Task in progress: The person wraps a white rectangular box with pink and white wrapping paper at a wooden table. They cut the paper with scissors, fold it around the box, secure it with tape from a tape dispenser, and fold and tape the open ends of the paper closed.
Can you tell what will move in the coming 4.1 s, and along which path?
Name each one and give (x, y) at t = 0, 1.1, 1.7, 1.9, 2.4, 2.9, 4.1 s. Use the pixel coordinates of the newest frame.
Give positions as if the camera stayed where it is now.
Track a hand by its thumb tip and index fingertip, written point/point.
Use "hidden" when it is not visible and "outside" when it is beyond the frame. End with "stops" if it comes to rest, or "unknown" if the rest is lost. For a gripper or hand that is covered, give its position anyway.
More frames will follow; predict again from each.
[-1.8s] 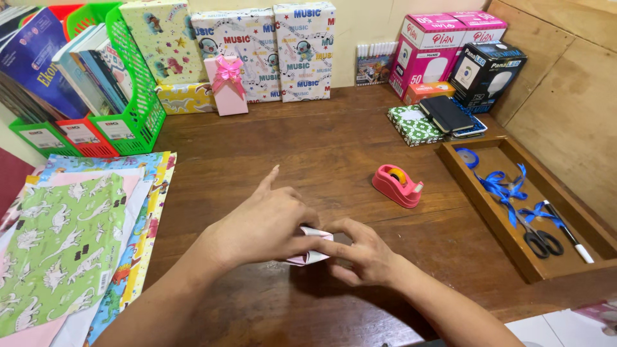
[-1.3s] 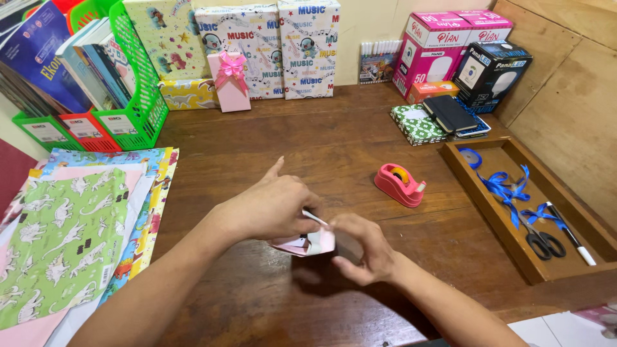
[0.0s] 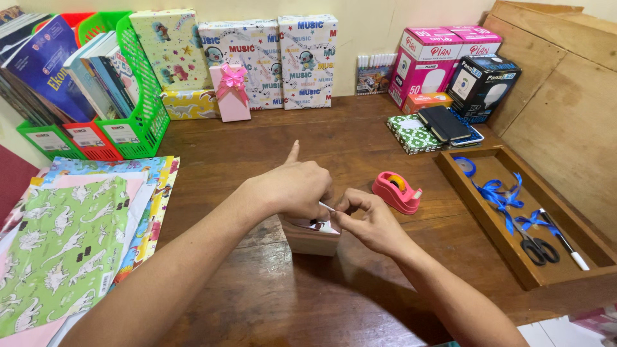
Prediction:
left hand: (325, 217)/(319, 207) (309, 248)/(333, 212) (291, 250)/(316, 230) (293, 245)/(316, 228) (313, 245)/(329, 209) (336, 229)/(333, 213) (320, 227)/(321, 215)
right hand: (334, 215)/(340, 218) (331, 214)/(337, 216) (334, 250)/(337, 231) (334, 241)/(332, 231) (335, 233)/(332, 224) (337, 229)/(335, 223) (330, 226)/(333, 219)

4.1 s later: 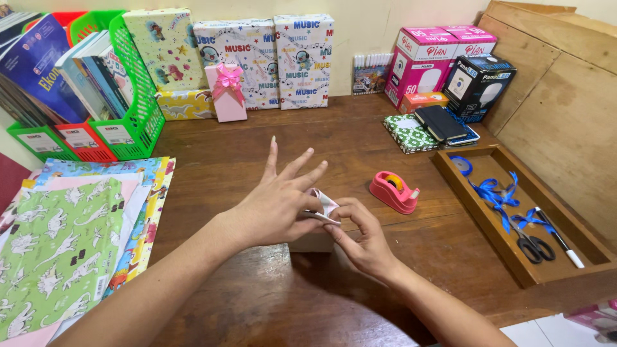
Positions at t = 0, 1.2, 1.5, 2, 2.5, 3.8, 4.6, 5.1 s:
box wrapped in pink and white paper: (313, 229) (313, 235) (314, 230) (317, 233) (320, 234) (332, 254) stops
left hand: (318, 228)/(319, 216) (331, 223)/(347, 206) (328, 200)/(323, 194) (309, 251)/(295, 240) (312, 251)/(309, 237) (318, 275)/(320, 261) (323, 270)/(315, 267) (331, 277)/(322, 274)
right hand: (328, 227)/(331, 220) (329, 226)/(330, 221) (332, 223)/(332, 220) (346, 226)/(342, 223) (343, 244)/(340, 233) (332, 282)/(342, 266) (332, 278)/(339, 263) (334, 279)/(334, 266)

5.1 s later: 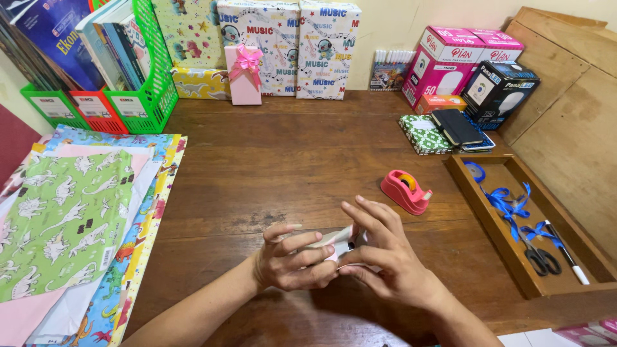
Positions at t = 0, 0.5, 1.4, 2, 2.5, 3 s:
box wrapped in pink and white paper: (337, 248) (338, 235) (340, 238) (341, 236) (343, 237) (338, 228)
left hand: (337, 271)/(328, 267) (333, 255)/(327, 253) (337, 260)/(332, 253) (339, 255)/(334, 252) (339, 258)/(335, 253) (335, 245)/(331, 243)
right hand: (341, 273)/(342, 260) (340, 263)/(338, 247) (353, 265)/(345, 230) (356, 256)/(345, 247) (349, 258)/(341, 243) (350, 224)/(335, 183)

